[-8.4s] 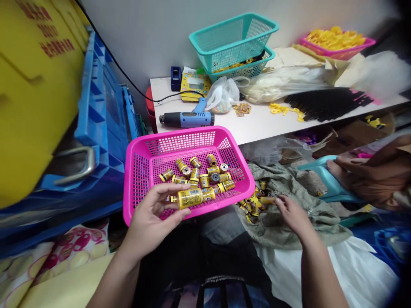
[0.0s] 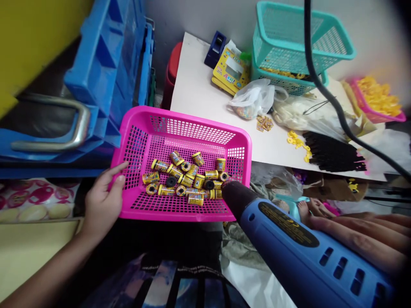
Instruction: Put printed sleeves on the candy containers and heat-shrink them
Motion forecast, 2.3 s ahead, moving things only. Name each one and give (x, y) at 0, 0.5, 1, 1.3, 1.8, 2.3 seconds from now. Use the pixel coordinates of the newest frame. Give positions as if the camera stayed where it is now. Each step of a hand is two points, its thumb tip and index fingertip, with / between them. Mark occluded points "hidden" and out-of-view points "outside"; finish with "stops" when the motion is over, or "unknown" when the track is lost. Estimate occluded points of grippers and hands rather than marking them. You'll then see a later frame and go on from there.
blue heat gun: hidden hidden (275, 259) (270, 241) (260, 225) (257, 238)
yellow sleeved candy container: (160, 166) (160, 166) (175, 147) (164, 135) (164, 135) hidden
left hand: (124, 176)/(126, 163) (123, 176)/(127, 164) (174, 178)/(177, 160) (161, 168)/(160, 153) (159, 164)/(168, 157) (174, 145)/(175, 145)

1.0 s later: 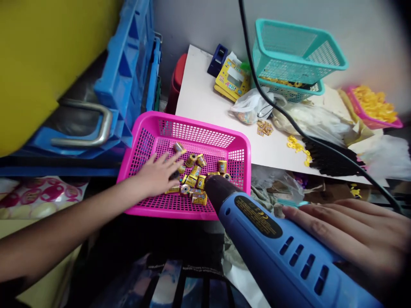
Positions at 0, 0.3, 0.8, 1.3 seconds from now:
blue heat gun: (276, 252) (272, 236) (262, 221) (259, 233)
yellow sleeved candy container: (179, 149) (170, 138) (170, 138) hidden
left hand: (178, 178)/(181, 162) (166, 169)/(165, 154) (165, 164)/(173, 158) (178, 147)/(179, 147)
right hand: (313, 244)/(284, 215) (303, 231)/(278, 205) (287, 212)/(266, 189) (291, 227)/(266, 204)

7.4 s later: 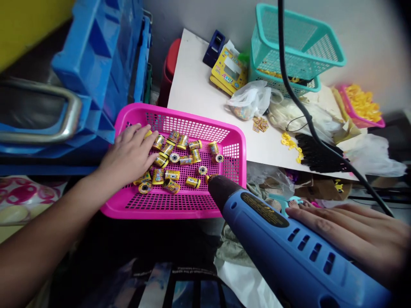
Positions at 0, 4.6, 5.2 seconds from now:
left hand: (158, 153)/(160, 133) (159, 169)/(161, 160) (169, 179)/(172, 181)

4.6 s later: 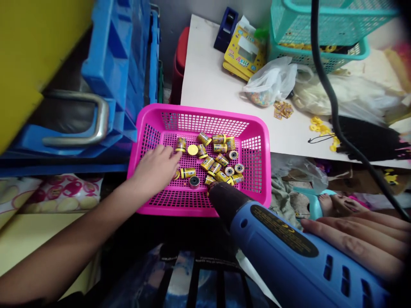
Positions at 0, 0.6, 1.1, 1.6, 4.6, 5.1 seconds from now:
blue heat gun: hidden hidden (286, 257) (272, 262) hidden (303, 221)
left hand: (178, 164)/(178, 156) (187, 174)/(191, 175) (167, 167)/(169, 151) (147, 159)/(152, 153) (225, 159)/(233, 147) (182, 164)/(183, 157)

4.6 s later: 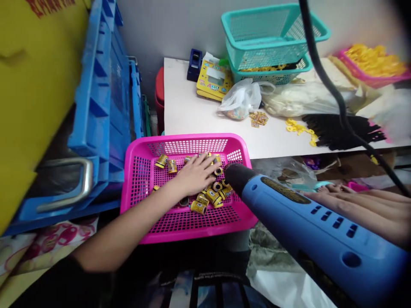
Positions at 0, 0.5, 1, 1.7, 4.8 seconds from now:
blue heat gun: hidden (282, 229) (270, 225) (281, 235) (283, 267)
yellow sleeved candy container: (161, 161) (161, 161) (161, 161) (170, 163) hidden
left hand: (211, 178)/(217, 165) (171, 191)/(173, 182) (178, 221)/(174, 234) (167, 171)/(178, 162) (187, 186)/(193, 183)

